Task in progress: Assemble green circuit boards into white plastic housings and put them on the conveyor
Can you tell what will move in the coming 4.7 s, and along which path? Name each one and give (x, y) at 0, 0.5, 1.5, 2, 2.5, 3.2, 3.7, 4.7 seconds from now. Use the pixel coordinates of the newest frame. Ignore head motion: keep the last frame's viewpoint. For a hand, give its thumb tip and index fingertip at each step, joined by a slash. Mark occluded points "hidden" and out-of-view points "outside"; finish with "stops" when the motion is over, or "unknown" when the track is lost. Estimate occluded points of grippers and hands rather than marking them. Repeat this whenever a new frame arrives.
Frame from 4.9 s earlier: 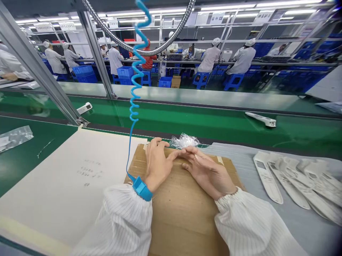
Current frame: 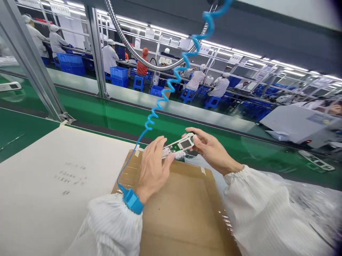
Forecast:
white housing with green circuit board: (178, 146) (178, 161) (166, 152) (166, 153) (166, 156) (156, 145) (166, 146) (180, 157)
white plastic cover with window: (234, 182) (234, 182) (234, 182) (234, 182) (234, 182) (234, 182) (221, 176) (187, 161)
left hand: (171, 155)/(169, 143) (174, 164)/(179, 163) (163, 154)/(167, 155) (164, 157)/(167, 158) (165, 158)/(168, 159) (153, 148)/(156, 149) (171, 153)/(167, 148) (177, 162)/(176, 157)
right hand: (192, 135)/(185, 130) (187, 156)/(187, 157) (177, 151)/(175, 156) (177, 151)/(175, 156) (177, 152)/(175, 158) (194, 154)/(192, 154) unknown

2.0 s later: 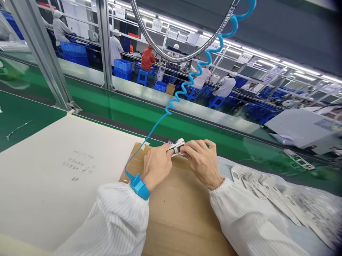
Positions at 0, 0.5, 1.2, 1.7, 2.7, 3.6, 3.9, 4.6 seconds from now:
white housing with green circuit board: (175, 148) (174, 150) (165, 139) (178, 140) (197, 153) (202, 156) (207, 159) (196, 153)
white plastic cover with window: (239, 178) (239, 178) (239, 178) (230, 173) (204, 156) (211, 159) (214, 160) (201, 152)
left hand: (171, 151)/(173, 153) (172, 153)/(175, 154) (160, 142)/(162, 144) (179, 148)/(175, 144) (185, 157)/(183, 152) (192, 160)/(189, 149) (190, 166)/(189, 153) (179, 146)/(174, 152)
right hand: (185, 146)/(183, 152) (185, 147)/(182, 153) (199, 151)/(197, 151) unknown

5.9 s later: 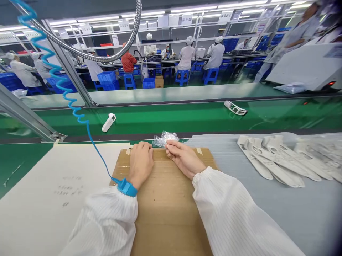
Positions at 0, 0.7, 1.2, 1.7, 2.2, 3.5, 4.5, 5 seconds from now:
white housing with green circuit board: (235, 108) (235, 108) (235, 108) (235, 108) (235, 108) (235, 108) (177, 111) (161, 127)
right hand: (166, 146)/(167, 143) (166, 146)/(168, 143) (166, 146)/(168, 143) (166, 146)/(168, 143) (166, 146)/(168, 143) (168, 141)/(169, 140) (181, 117)/(180, 115) (178, 126)/(170, 125)

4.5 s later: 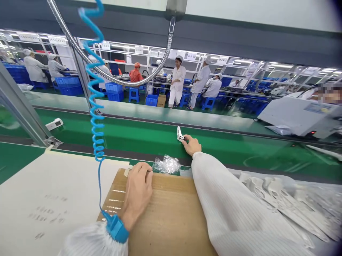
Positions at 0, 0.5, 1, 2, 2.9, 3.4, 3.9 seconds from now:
white housing with green circuit board: (181, 135) (165, 150) (171, 172) (169, 184) (142, 164) (145, 165) (145, 172)
white plastic cover with window: (260, 205) (260, 205) (260, 205) (260, 205) (260, 205) (260, 205) (254, 190)
left hand: (149, 171)/(153, 174) (149, 173)/(154, 173) (163, 176)/(162, 163) (161, 179)/(164, 183) (145, 161)/(146, 166) (150, 162)/(151, 165) (160, 169)/(156, 168)
right hand: (183, 141)/(182, 138) (181, 151)/(172, 148) (188, 152)/(182, 149) (185, 176)/(181, 178) (173, 165)/(172, 167) (262, 189)/(263, 188) (249, 176)/(248, 170)

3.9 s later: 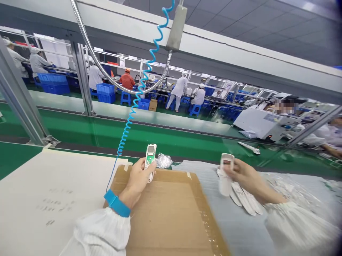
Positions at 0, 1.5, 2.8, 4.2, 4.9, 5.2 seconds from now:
white housing with green circuit board: (150, 161) (180, 165) (178, 168) (93, 133) stops
white plastic cover with window: (226, 175) (178, 168) (177, 170) (94, 132) stops
left hand: (159, 161)/(154, 162) (170, 172)/(172, 165) (167, 172)/(165, 165) (149, 167)/(149, 169) stops
right hand: (224, 166)/(223, 162) (179, 165)/(171, 162) (182, 160)/(173, 162) (171, 171)/(171, 165) (167, 179)/(167, 169) (168, 177)/(166, 169)

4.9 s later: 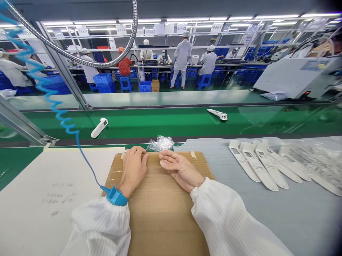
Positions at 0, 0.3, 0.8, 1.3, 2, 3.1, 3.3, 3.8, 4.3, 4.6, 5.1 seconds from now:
white housing with green circuit board: (218, 114) (218, 114) (218, 114) (218, 114) (218, 114) (218, 114) (218, 114) (218, 114) (218, 114) (218, 114) (163, 114)
left hand: (145, 154)/(147, 154) (145, 155)/(147, 155) (145, 155)/(147, 155) (145, 155)/(147, 155) (145, 155)/(146, 155) (146, 154)/(141, 139) (143, 153)/(140, 138) (139, 153)/(142, 144) (142, 151)/(142, 148) (143, 151)/(142, 150) unknown
right hand: (161, 164)/(162, 153) (162, 162)/(162, 153) (162, 162)/(163, 154) (162, 161)/(163, 153) (162, 162)/(162, 154) (162, 162)/(162, 154) (162, 162)/(162, 154) (162, 162)/(162, 154) (164, 156)/(165, 148) (171, 124)/(173, 120) (155, 120)/(159, 117)

